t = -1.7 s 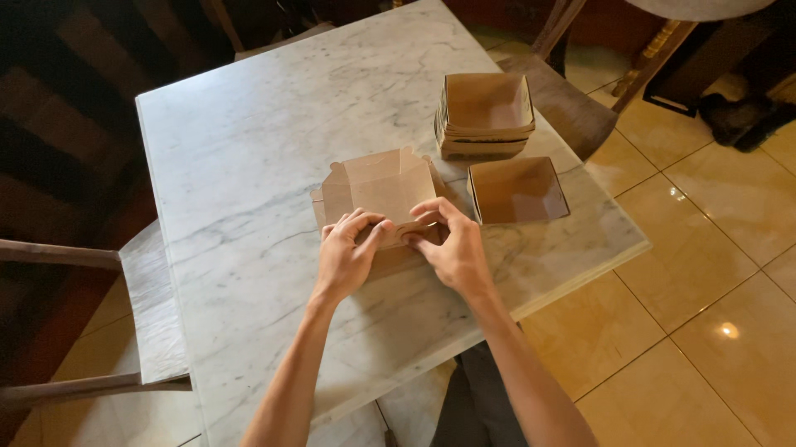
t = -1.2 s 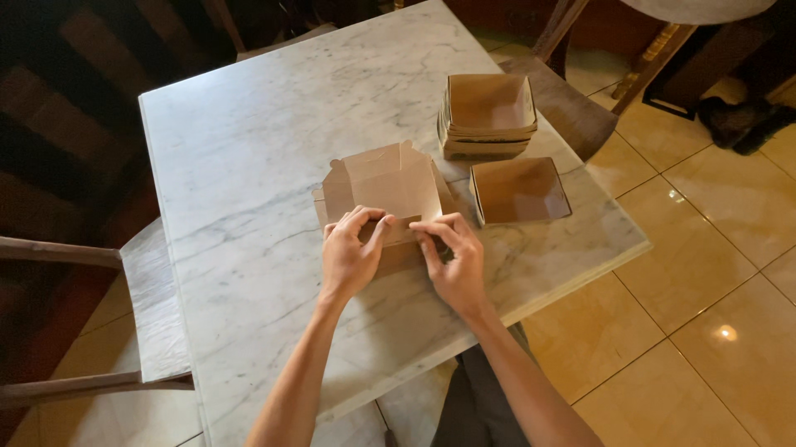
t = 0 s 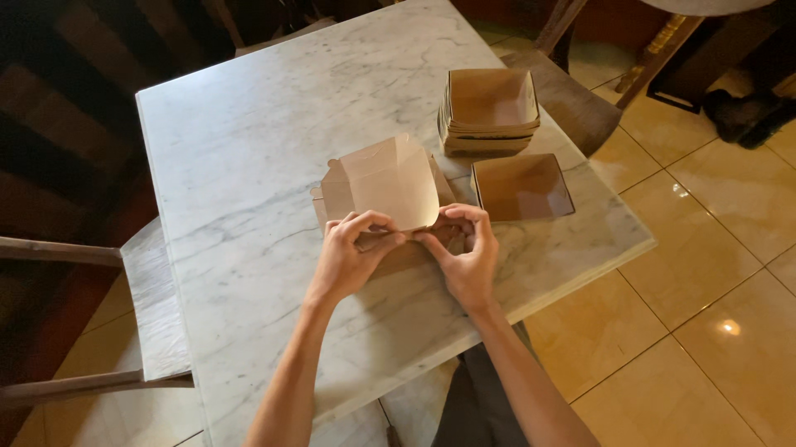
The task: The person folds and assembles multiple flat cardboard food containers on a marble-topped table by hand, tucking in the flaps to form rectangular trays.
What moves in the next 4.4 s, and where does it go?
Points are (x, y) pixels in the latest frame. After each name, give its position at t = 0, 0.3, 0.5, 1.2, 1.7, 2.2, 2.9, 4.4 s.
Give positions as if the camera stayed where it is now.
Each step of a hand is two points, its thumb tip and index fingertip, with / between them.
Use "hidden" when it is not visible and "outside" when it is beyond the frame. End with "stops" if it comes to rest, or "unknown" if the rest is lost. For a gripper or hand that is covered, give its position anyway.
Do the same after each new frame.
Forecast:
brown cardboard tray blank: (383, 189) (384, 190) (398, 186) (389, 196) (398, 205) (411, 205) (406, 201) (399, 201)
left hand: (400, 242)/(398, 231) (403, 244)/(403, 234) (391, 238)/(397, 235) (377, 225)/(384, 223) (347, 237)/(351, 246) (395, 277)/(384, 232) (383, 231)/(375, 217) (383, 239)/(380, 224)
right hand: (413, 234)/(448, 217) (418, 236)/(445, 217) (435, 250)/(422, 223) (419, 244)/(428, 245) (408, 270)/(393, 256) (406, 276)/(399, 237) (412, 214)/(412, 208) (442, 227)/(424, 190)

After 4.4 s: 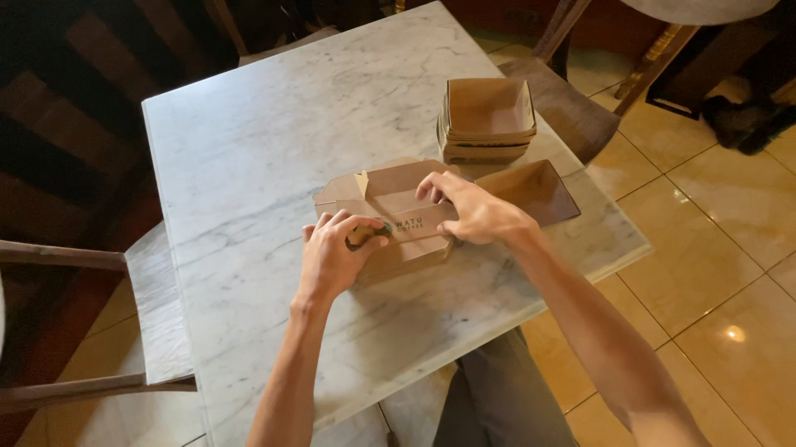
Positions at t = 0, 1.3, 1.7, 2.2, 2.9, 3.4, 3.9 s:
left hand: (384, 246)/(381, 231) (373, 251)/(369, 255) (376, 268)/(363, 257) (381, 252)/(365, 262) (397, 247)/(388, 225) (392, 249)/(386, 227) (378, 276)/(364, 261)
right hand: (443, 234)/(425, 197) (427, 271)/(422, 251) (422, 273)/(422, 257) (419, 233)/(416, 231) (424, 238)/(417, 209) (439, 238)/(421, 204) (425, 234)/(431, 256)

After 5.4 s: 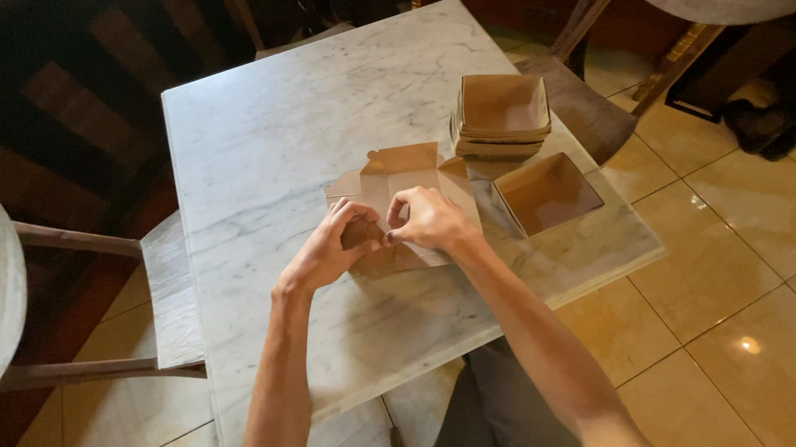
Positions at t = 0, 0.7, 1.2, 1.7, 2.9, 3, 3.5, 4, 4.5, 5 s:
brown cardboard tray blank: (413, 199) (399, 213) (394, 212) (390, 207) (385, 206) (387, 206) (392, 205) stops
left hand: (379, 253)/(375, 221) (389, 250)/(387, 243) (431, 262)/(428, 238) (427, 264)/(423, 251) (408, 235)/(409, 224) (410, 233)/(409, 224) (415, 239)/(412, 229) (419, 268)/(417, 261) (415, 255)/(415, 246) (415, 255)/(414, 247)
right hand: (382, 243)/(389, 227) (444, 224)/(425, 211) (462, 250)/(453, 237) (445, 222)/(444, 206) (454, 225)/(446, 219) (449, 226)/(437, 223) (442, 231)/(437, 229) (464, 207)/(455, 202) (450, 199)/(420, 160) (456, 240)/(448, 238)

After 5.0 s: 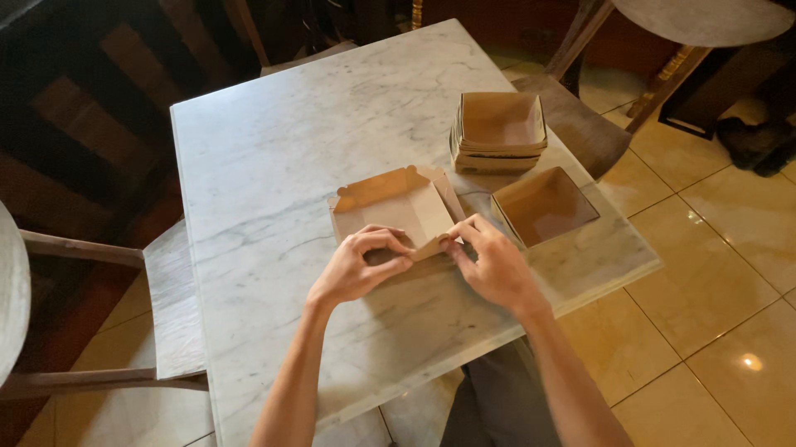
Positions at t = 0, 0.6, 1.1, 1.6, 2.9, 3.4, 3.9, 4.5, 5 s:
brown cardboard tray blank: (393, 216) (390, 216) (390, 212) (387, 212) (392, 204) (394, 201) (390, 200) (415, 221) (413, 211)
left hand: (412, 264)/(411, 256) (409, 253)/(415, 240) (409, 258)/(412, 243) (412, 259)/(414, 247) (405, 251)/(415, 252) (396, 258)/(402, 246) (396, 253)/(409, 238) (404, 266)/(410, 262) (407, 259)/(404, 245)
right hand: (452, 250)/(445, 248) (431, 252)/(429, 247) (432, 256)/(432, 248) (425, 250)/(447, 232) (430, 253)/(437, 231) (428, 253)/(440, 238) (467, 239)/(460, 239) (470, 281)/(444, 261) (428, 238)/(425, 233)

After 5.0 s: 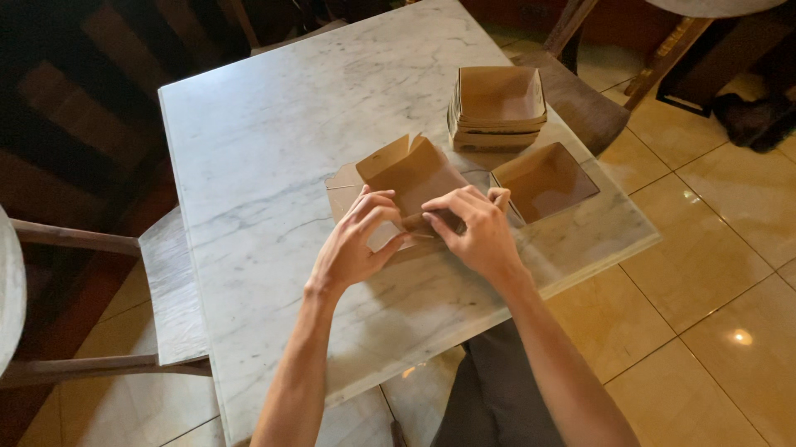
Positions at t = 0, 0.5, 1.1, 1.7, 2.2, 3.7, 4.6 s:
brown cardboard tray blank: (413, 189) (411, 174) (411, 173) (412, 170) (412, 170) (411, 175) (403, 170)
left hand: (408, 238)/(404, 223) (395, 216)/(383, 213) (395, 218)/(388, 219) (397, 219)/(388, 218) (397, 218)/(389, 217) (430, 223)/(430, 210) (404, 206)/(407, 208)
right hand: (428, 217)/(425, 211) (413, 200)/(411, 202) (414, 197)/(411, 205) (414, 204)/(413, 209) (413, 200)/(416, 210) (461, 223)/(451, 204) (428, 210)/(426, 207)

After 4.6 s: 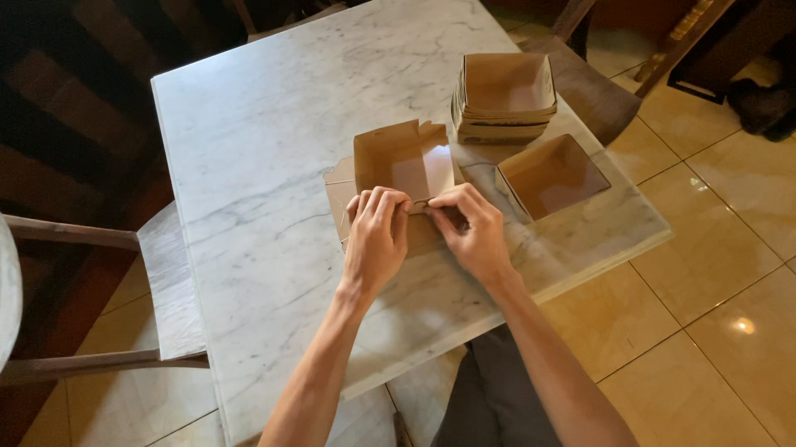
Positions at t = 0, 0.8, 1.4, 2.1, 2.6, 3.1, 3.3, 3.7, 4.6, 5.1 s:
left hand: (404, 205)/(408, 207) (410, 206)/(412, 215) (413, 209)/(425, 204) (422, 216)/(423, 215) (368, 221)/(381, 216) (386, 223)/(397, 216) (371, 224)/(389, 207) (416, 226)/(418, 213) (415, 247)/(408, 240) (414, 214)/(404, 213)
right hand: (429, 209)/(427, 206) (426, 213)/(430, 209) (433, 212)/(452, 193) (429, 218)/(443, 194) (448, 206)/(454, 202) (464, 210)/(458, 209) (475, 209)/(460, 207) (440, 196)/(434, 192) (441, 214)/(440, 214) (429, 205)/(421, 203)

